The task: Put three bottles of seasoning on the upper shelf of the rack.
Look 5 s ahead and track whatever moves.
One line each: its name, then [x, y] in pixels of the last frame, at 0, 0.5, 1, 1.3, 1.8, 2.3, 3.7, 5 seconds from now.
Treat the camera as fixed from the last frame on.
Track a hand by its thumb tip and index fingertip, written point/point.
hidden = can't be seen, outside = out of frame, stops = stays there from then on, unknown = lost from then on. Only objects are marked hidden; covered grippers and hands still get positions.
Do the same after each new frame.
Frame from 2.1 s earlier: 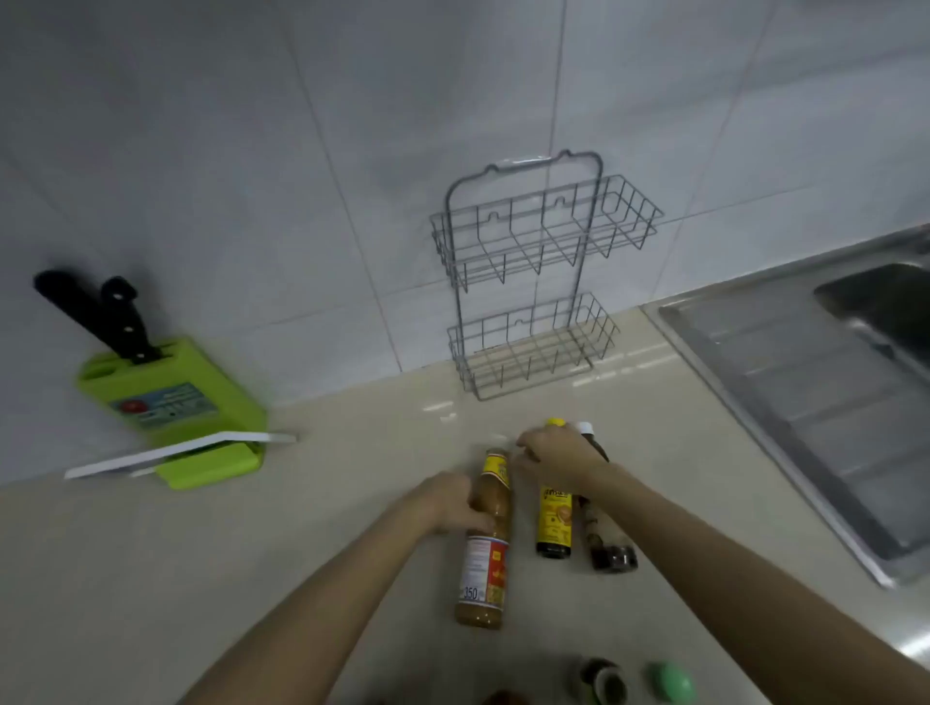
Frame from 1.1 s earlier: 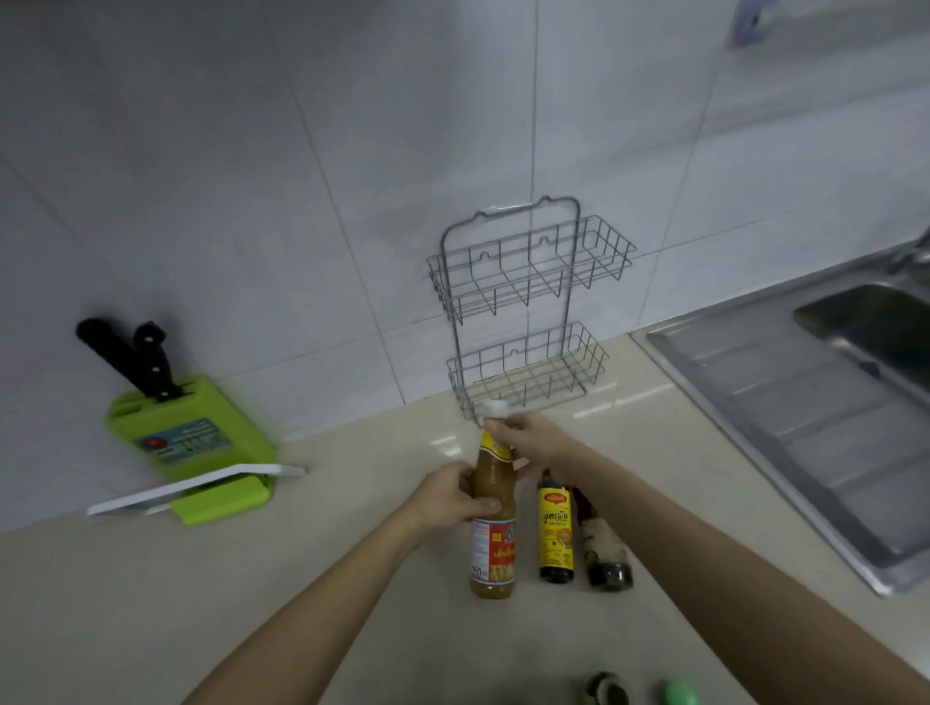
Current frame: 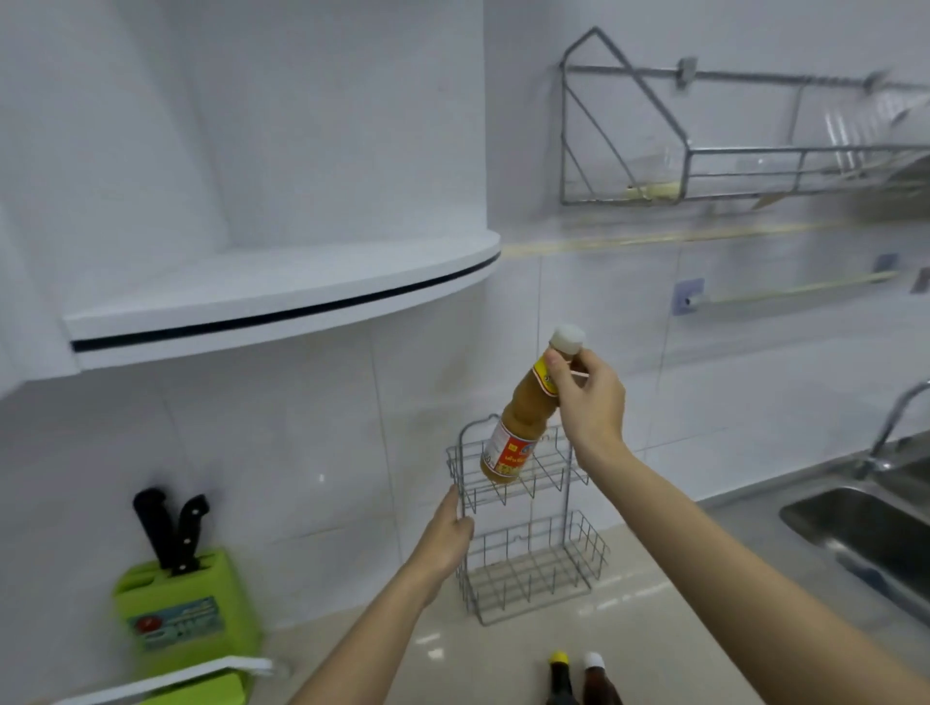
tall orange chili sauce bottle: [527, 408] [485, 434] [477, 437] [478, 438] [478, 430] stops
yellow-capped Maggi sauce bottle: [561, 689] [561, 689] [561, 689] [561, 689] [561, 689] outside [529, 570] [520, 448]
white-capped brown fish sauce bottle: [599, 688] [599, 688] [599, 688] [599, 688] [599, 688] outside [616, 559] [552, 430]
left hand: [466, 526]/[459, 480] [479, 528]/[457, 475] [478, 524]/[459, 472] [481, 527]/[462, 477] [525, 651]/[523, 659] [566, 687]/[554, 694] [535, 507]/[520, 506] [534, 408]/[528, 398]
right hand: [550, 350]/[550, 354] [485, 377]/[488, 378] [469, 394]/[470, 407] [479, 410]/[489, 406] [590, 636]/[598, 641] [572, 664]/[604, 685] [595, 478]/[628, 473] [544, 396]/[554, 381]

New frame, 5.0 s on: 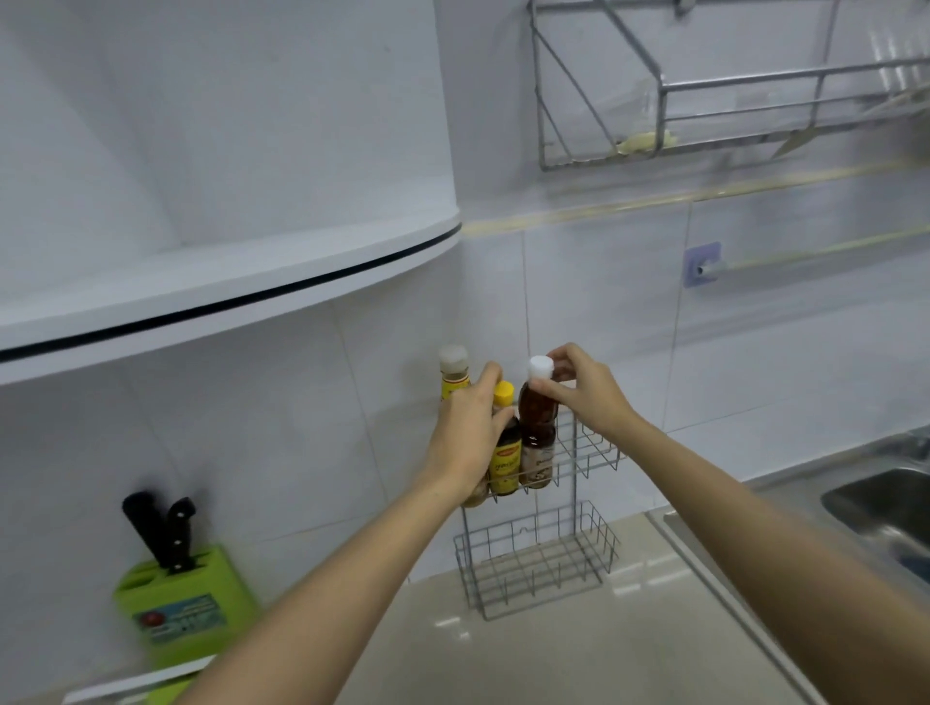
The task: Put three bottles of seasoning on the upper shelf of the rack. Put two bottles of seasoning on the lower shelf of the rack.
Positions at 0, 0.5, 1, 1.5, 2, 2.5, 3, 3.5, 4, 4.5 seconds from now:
left hand: [513, 402]/[504, 391] [509, 394]/[500, 393] [464, 598]/[459, 589] outside outside outside outside outside outside outside
right hand: [529, 386]/[541, 370] [530, 385]/[530, 377] [513, 523]/[516, 524] outside outside outside outside outside outside outside

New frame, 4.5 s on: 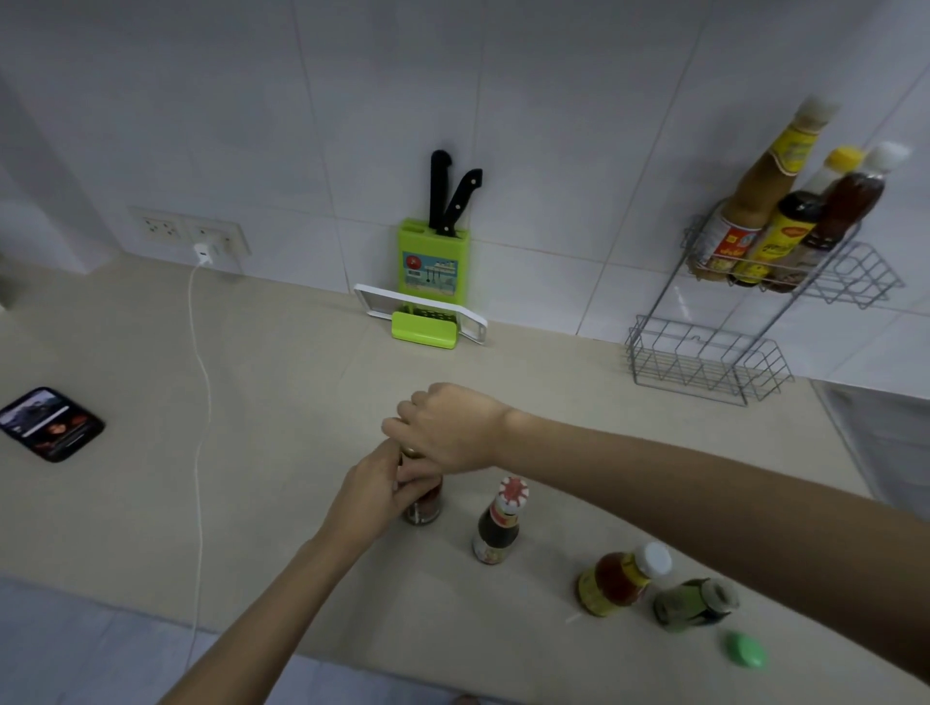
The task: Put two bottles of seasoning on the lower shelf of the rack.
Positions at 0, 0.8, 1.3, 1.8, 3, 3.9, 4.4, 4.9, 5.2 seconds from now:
gold-capped red sauce bottle: [421, 488] [427, 483] [532, 363] [734, 294] [671, 324] stops
left hand: [437, 474]/[422, 461] [444, 468]/[426, 455] [571, 358]/[543, 332] [610, 346]/[601, 327] [643, 368]/[647, 347] [633, 374]/[635, 366] [462, 478]/[489, 475] [509, 549]/[519, 513] [524, 528]/[517, 502]
right hand: [391, 459]/[402, 419] [394, 433]/[431, 417] [551, 335]/[561, 311] [770, 276]/[793, 261] [690, 295]/[692, 293] [705, 327]/[701, 322] [592, 450]/[579, 447] [512, 501]/[499, 479] [521, 480]/[532, 460]

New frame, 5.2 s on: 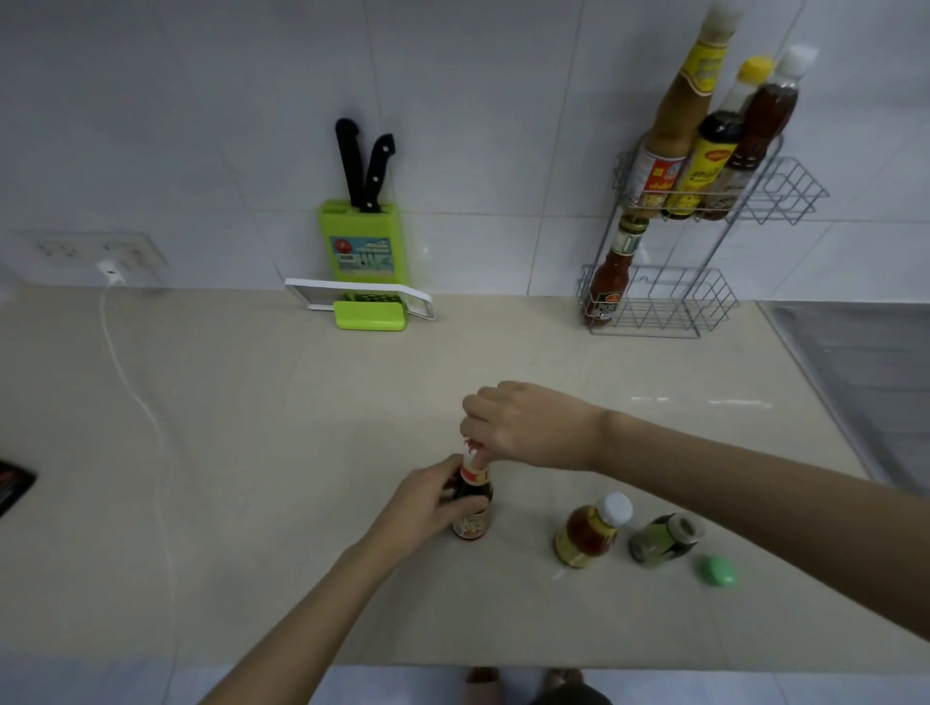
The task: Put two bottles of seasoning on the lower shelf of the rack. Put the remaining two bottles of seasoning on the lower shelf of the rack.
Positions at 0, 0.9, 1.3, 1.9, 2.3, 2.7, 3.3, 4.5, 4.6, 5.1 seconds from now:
dark sauce bottle with red-and-white cap: [471, 497] [472, 487] [474, 488] [509, 422] [642, 311] [735, 269] [663, 272] [645, 277] stops
left hand: [488, 500]/[480, 475] [487, 488]/[483, 455] [490, 491]/[482, 450] [514, 402]/[518, 384] [581, 342]/[565, 344] [585, 320]/[587, 324] [591, 314]/[594, 293] [582, 370]/[585, 358] [571, 405]/[581, 392] [563, 537]/[601, 500]
right hand: [474, 455]/[484, 432] [464, 432]/[486, 414] [466, 432]/[511, 432] [504, 343]/[506, 349] [706, 245]/[711, 263] [793, 240]/[790, 257] [688, 244]/[691, 244] [687, 288]/[685, 299] [669, 340]/[672, 346] [646, 462]/[639, 462]

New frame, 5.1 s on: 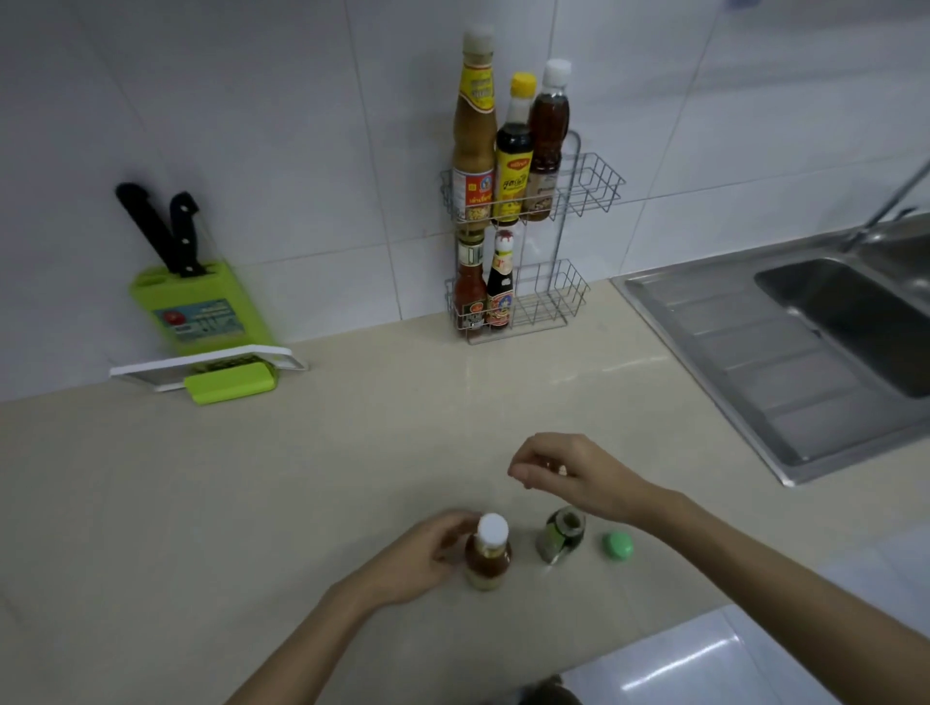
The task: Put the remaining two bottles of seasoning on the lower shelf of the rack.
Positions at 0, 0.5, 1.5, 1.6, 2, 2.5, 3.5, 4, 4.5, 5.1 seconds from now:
small red sauce bottle with yellow label: [488, 552] [487, 544] [487, 528] [488, 523] [485, 489] [521, 397] [540, 271] [527, 277] stops
left hand: [463, 570]/[491, 520] [499, 557]/[493, 531] [498, 534]/[494, 496] [501, 528]/[492, 490] [486, 478]/[490, 458] [498, 398]/[502, 402] [456, 281]/[459, 289] [474, 286]/[466, 289] [474, 326]/[460, 306] [520, 544]/[548, 499]
right hand: [512, 477]/[509, 476] [484, 528]/[494, 494] [471, 494]/[501, 470] [467, 477]/[505, 463] [463, 433]/[473, 430] [519, 328]/[525, 333] [557, 245]/[567, 246] [529, 253]/[537, 249] [550, 263]/[556, 253] [621, 526]/[613, 510]

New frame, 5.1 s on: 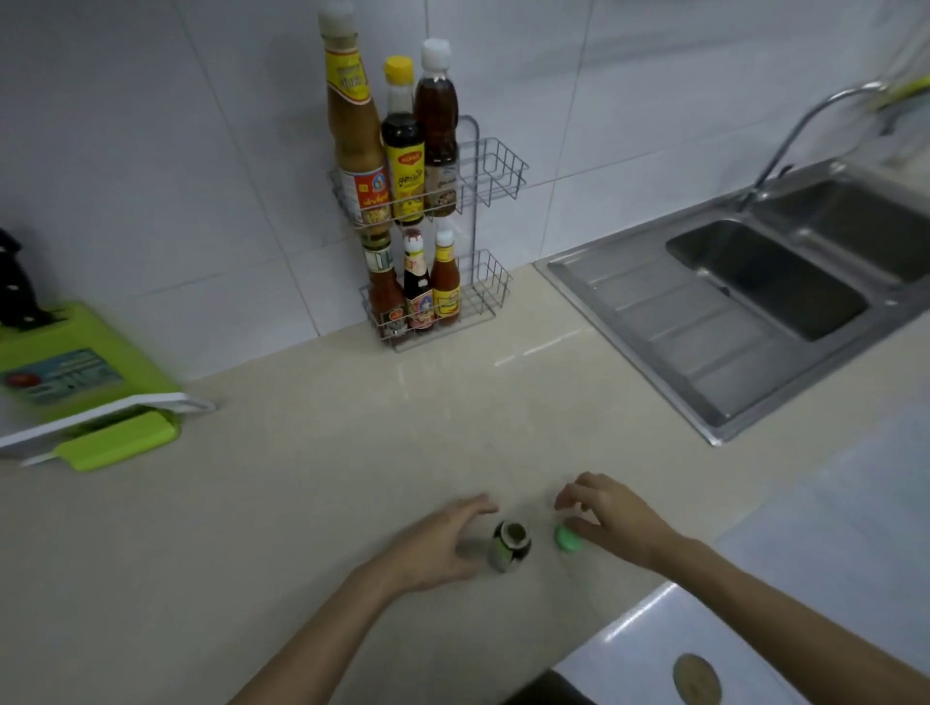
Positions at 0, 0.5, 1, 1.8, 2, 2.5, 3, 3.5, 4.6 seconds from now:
small green-labelled bottle: [509, 545] [510, 546] [498, 541] [504, 538] [503, 537] [468, 490] [464, 484] [482, 442] [495, 256]
green bottle cap: [567, 538] [567, 542] [516, 487] [514, 473] [516, 474] [478, 424] [475, 413] [507, 388] [515, 237]
left hand: [470, 565]/[494, 509] [521, 577]/[516, 536] [505, 557]/[500, 512] [506, 545]/[515, 522] [505, 542]/[514, 527] [474, 494]/[484, 483] [466, 479]/[474, 481] [493, 434]/[489, 447] [362, 318]/[365, 322]
right hand: [570, 523]/[560, 507] [559, 552]/[556, 518] [520, 499]/[503, 466] [529, 476]/[492, 447] [524, 481]/[498, 454] [493, 434]/[476, 412] [462, 416]/[464, 410] [487, 366]/[513, 388] [500, 245]/[516, 239]

